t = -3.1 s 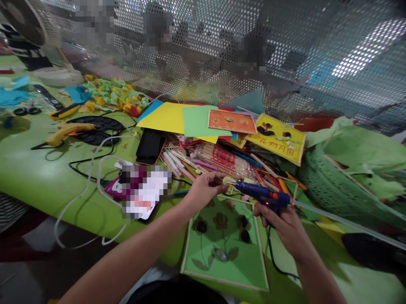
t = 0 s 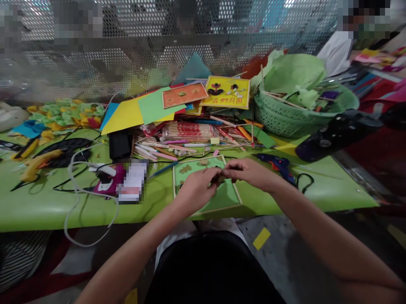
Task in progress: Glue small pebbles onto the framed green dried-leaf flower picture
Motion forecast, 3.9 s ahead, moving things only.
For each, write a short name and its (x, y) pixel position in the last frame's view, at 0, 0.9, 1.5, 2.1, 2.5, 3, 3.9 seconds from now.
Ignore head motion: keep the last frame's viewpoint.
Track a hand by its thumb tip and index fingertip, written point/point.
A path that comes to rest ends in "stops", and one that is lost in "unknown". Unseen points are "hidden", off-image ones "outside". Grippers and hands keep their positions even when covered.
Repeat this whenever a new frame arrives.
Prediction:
left hand: (215, 183)/(223, 177) (210, 186)/(220, 183) (208, 188)/(218, 185) (174, 194)/(176, 190) stops
right hand: (219, 173)/(225, 179) (214, 181)/(220, 185) (216, 188)/(217, 187) (218, 194)/(215, 190) (217, 195)/(214, 193) (217, 194)/(212, 192) (225, 210)/(212, 195)

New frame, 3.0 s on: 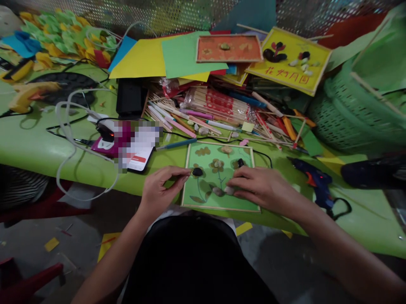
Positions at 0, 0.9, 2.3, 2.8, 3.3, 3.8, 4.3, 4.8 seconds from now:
left hand: (186, 176)/(189, 174) (184, 177)/(188, 176) (181, 180)/(187, 178) (182, 182)/(188, 178) (173, 152)/(180, 140) (174, 157)/(179, 141) (175, 165)/(179, 155) (175, 168)/(180, 161)
right hand: (235, 191)/(228, 186) (239, 210)/(229, 190) (256, 204)/(250, 187) (269, 198)/(269, 187) (270, 198)/(269, 188) (313, 169)/(372, 127) (277, 159)/(277, 150) (251, 140)/(242, 138)

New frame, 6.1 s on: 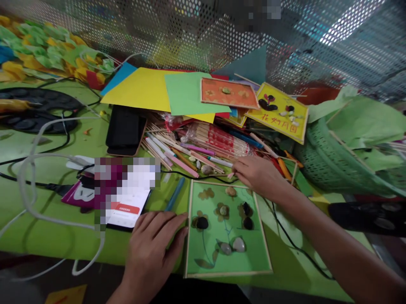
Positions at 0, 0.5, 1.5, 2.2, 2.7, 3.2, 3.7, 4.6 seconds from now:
small pink pebble: (231, 175) (235, 174) (242, 174) stops
left hand: (180, 227)/(188, 216) (181, 227)/(189, 218) (181, 231)/(188, 222) (181, 234)/(188, 225) (181, 237)/(188, 224) (181, 237)/(189, 226) (183, 259)/(193, 239) (194, 250)/(203, 227)
right hand: (235, 170)/(235, 172) (235, 171)/(236, 172) (269, 204)/(269, 204) (272, 210)/(267, 209) (218, 170)/(217, 171) unknown

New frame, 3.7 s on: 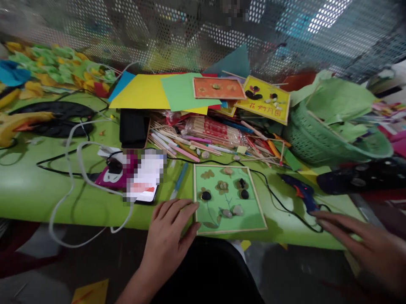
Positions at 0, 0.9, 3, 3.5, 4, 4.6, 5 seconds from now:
small grey pebble: hidden hidden hidden hidden hidden (228, 147) (234, 155)
left hand: (193, 220)/(199, 205) (201, 216)/(206, 198) (184, 171)/(185, 166) (199, 150)/(198, 154) (199, 148)/(200, 153) (231, 144)/(228, 145) (237, 155)/(234, 153)

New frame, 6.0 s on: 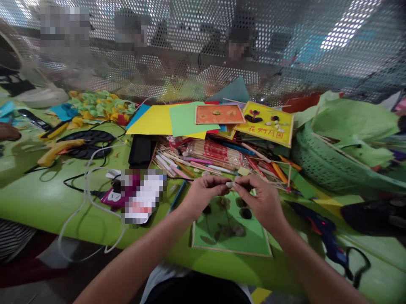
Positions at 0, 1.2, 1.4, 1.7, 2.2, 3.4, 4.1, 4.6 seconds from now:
right hand: (235, 185)/(235, 187) (232, 187)/(239, 197) (234, 187)/(238, 197) (235, 187)/(239, 198) (236, 186)/(238, 196) stops

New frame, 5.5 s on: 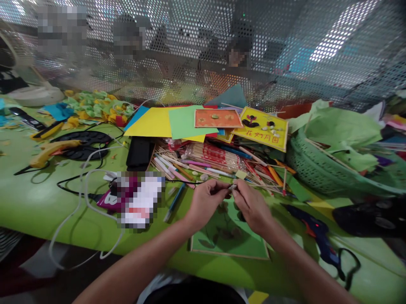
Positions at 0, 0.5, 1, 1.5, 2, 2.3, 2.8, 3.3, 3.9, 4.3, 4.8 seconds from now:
left hand: (232, 190)/(231, 189) (229, 191)/(231, 189) (228, 191)/(231, 189) (229, 189)/(230, 188) (230, 189)/(229, 189) (228, 189)/(230, 188) (225, 190)/(230, 189) (233, 188)/(227, 188) (231, 191)/(233, 188) (237, 189)/(231, 189) (230, 184)/(224, 184)

